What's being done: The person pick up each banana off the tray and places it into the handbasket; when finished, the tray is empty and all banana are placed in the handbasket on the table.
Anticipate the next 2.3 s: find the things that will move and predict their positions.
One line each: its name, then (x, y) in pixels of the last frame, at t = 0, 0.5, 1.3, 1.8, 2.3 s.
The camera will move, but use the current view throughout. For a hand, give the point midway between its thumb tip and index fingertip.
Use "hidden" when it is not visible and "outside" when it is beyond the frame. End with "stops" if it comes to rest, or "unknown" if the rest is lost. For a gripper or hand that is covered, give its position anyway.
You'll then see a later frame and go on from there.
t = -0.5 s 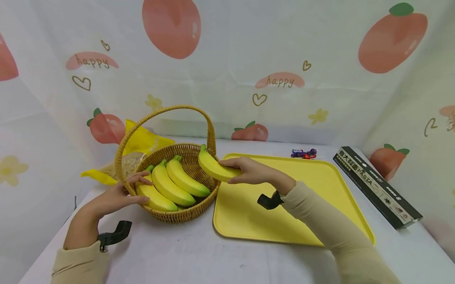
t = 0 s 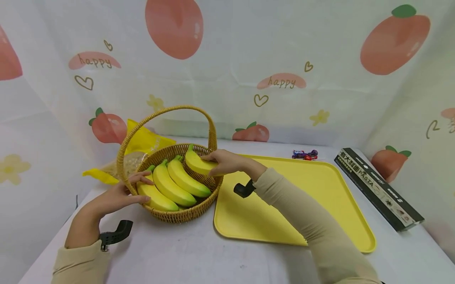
right hand: (201, 167) (192, 168) (188, 171) (188, 169) unknown

